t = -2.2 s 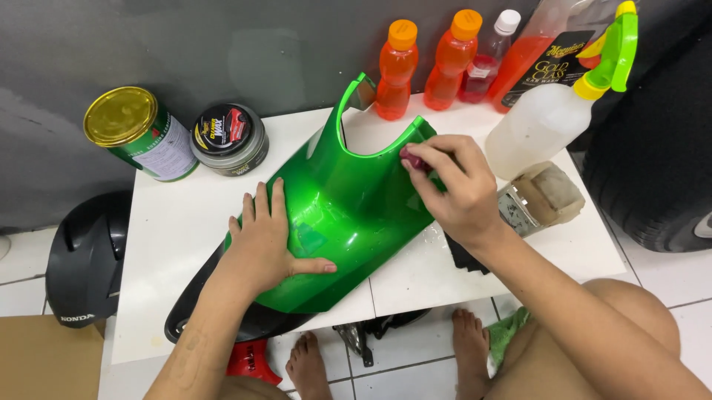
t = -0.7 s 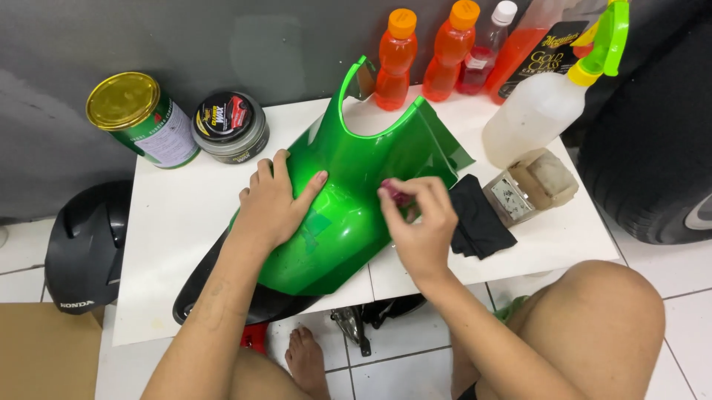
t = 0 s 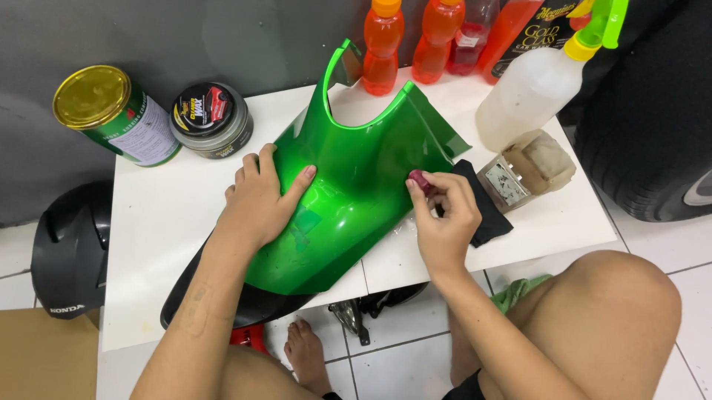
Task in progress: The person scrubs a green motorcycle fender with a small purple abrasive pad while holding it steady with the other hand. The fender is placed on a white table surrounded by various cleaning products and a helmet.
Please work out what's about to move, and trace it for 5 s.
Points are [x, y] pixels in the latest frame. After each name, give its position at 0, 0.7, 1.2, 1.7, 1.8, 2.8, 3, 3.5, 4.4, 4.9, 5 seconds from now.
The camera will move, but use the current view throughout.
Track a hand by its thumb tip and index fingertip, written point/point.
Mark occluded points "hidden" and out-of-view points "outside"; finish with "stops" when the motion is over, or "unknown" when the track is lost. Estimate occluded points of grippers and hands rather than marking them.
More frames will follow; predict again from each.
small purple abrasive pad: [421, 181] [425, 186] [421, 196] [420, 191] [445, 178] [401, 193] [414, 187] [408, 192] [386, 214] [373, 231] [391, 215]
right hand: [414, 182]/[423, 179] [419, 185]/[424, 177] [412, 196]/[418, 186] [414, 194]/[422, 183] [433, 184]/[442, 177] [395, 196]/[402, 187] [407, 188]/[414, 182] [402, 193]/[407, 184] [377, 213]/[383, 211] [363, 230]/[369, 227] [384, 212]/[391, 212]

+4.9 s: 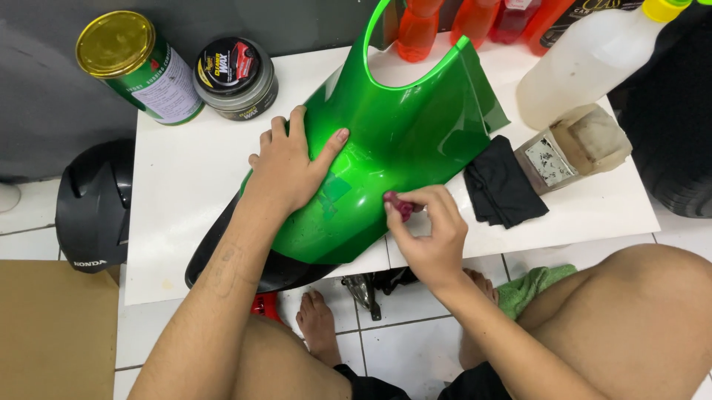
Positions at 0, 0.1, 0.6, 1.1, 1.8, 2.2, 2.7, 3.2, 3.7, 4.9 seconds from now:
small purple abrasive pad: [400, 204] [421, 189] [410, 197] [408, 197] [412, 187] [422, 174] [411, 171] [406, 173] [403, 175] [443, 119]
right hand: [389, 202]/[397, 199] [414, 185]/[422, 185] [398, 195]/[410, 193] [396, 195]/[407, 192] [401, 185]/[411, 181] [415, 171]/[421, 168] [410, 171]/[412, 166] [401, 173]/[405, 170] [398, 174]/[400, 169] [434, 117]/[439, 115]

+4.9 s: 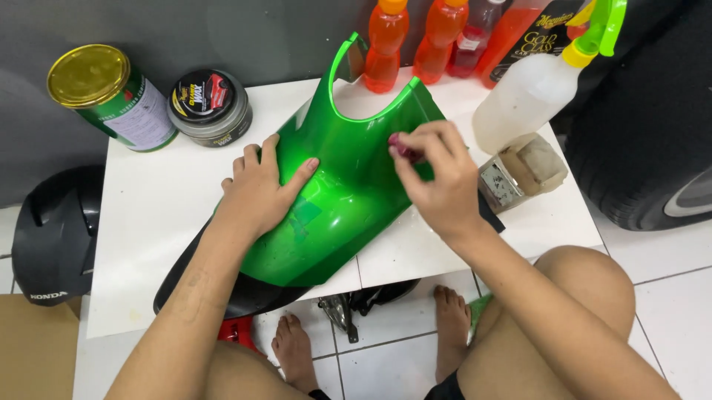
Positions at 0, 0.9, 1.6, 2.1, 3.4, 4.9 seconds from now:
small purple abrasive pad: [404, 147] [364, 205] [358, 216] [361, 207] [389, 161] [390, 213]
right hand: [396, 145]/[400, 143] [361, 206]/[356, 198] [357, 218]/[349, 212] [358, 209]/[351, 202] [386, 159]/[385, 154] [384, 212]/[387, 203]

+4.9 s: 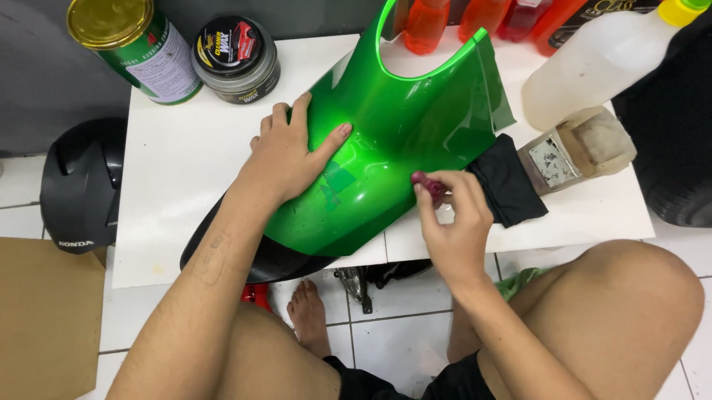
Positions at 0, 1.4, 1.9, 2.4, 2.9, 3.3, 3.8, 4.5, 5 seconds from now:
small purple abrasive pad: [429, 187] [406, 196] [398, 199] [357, 208] [347, 218] [370, 205] [344, 218] [364, 196] [368, 185]
left hand: [349, 126]/[308, 98] [347, 125]/[309, 93] [334, 120]/[309, 97] [330, 116]/[309, 100] [333, 163]/[299, 102] [326, 168]/[311, 107] [323, 159]/[297, 106] [329, 192]/[296, 106] [324, 204]/[297, 106]
right hand: [422, 185]/[428, 176] [399, 197]/[404, 188] [390, 199]/[391, 190] [352, 207]/[350, 196] [344, 216]/[340, 207] [366, 206]/[367, 195] [339, 219]/[335, 208] [365, 201]/[380, 174] [364, 187]/[368, 178]

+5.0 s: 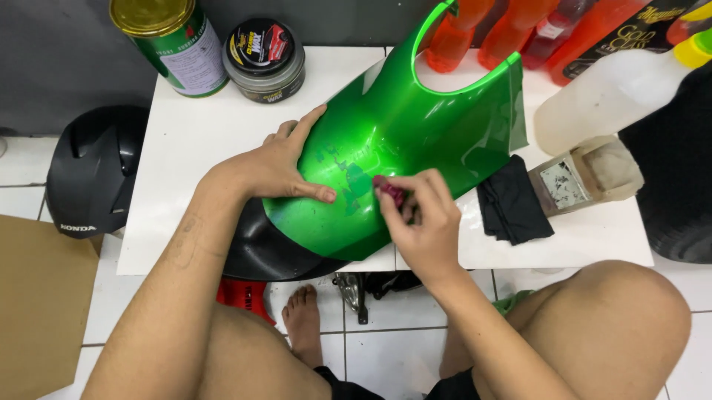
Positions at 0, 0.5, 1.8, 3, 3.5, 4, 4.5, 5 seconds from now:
small purple abrasive pad: [388, 190] [408, 180] [421, 194] [420, 187] [428, 172] [475, 150] [451, 170] [438, 180]
left hand: [343, 205]/[321, 108] [348, 211]/[321, 109] [346, 211]/[325, 107] [348, 214]/[329, 108] [349, 215]/[328, 107] [347, 215]/[327, 108] [348, 212]/[326, 111] [269, 273]/[267, 255]
right hand: [384, 191]/[389, 182] [401, 182]/[405, 176] [418, 197]/[422, 193] [418, 193]/[418, 183] [427, 174]/[430, 169] [468, 149]/[476, 154] [440, 174]/[445, 172] [428, 182]/[429, 174]

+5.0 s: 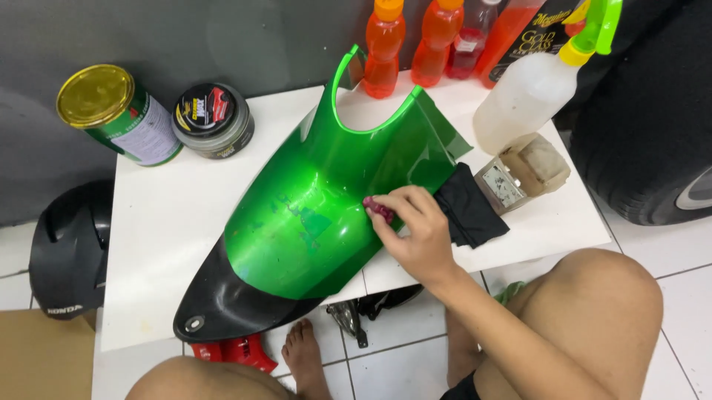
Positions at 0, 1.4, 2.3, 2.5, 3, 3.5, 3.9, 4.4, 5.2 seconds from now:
small purple abrasive pad: [379, 209] [362, 219] [391, 205] [386, 211] [382, 216] [423, 191] [443, 173] [405, 199] [418, 202]
left hand: [257, 320]/[252, 303] [307, 332]/[301, 321] [306, 336]/[301, 322] [308, 338]/[301, 323] [303, 334]/[301, 322] [322, 280]/[246, 207] [310, 237]/[268, 160] [311, 236]/[269, 162] [316, 236]/[271, 161]
right hand: [371, 213]/[370, 205] [355, 221]/[355, 215] [386, 205]/[388, 199] [376, 215]/[377, 208] [379, 216]/[380, 208] [417, 187]/[421, 186] [435, 180]/[436, 176] [411, 194]/[414, 190] [414, 203]/[414, 197]

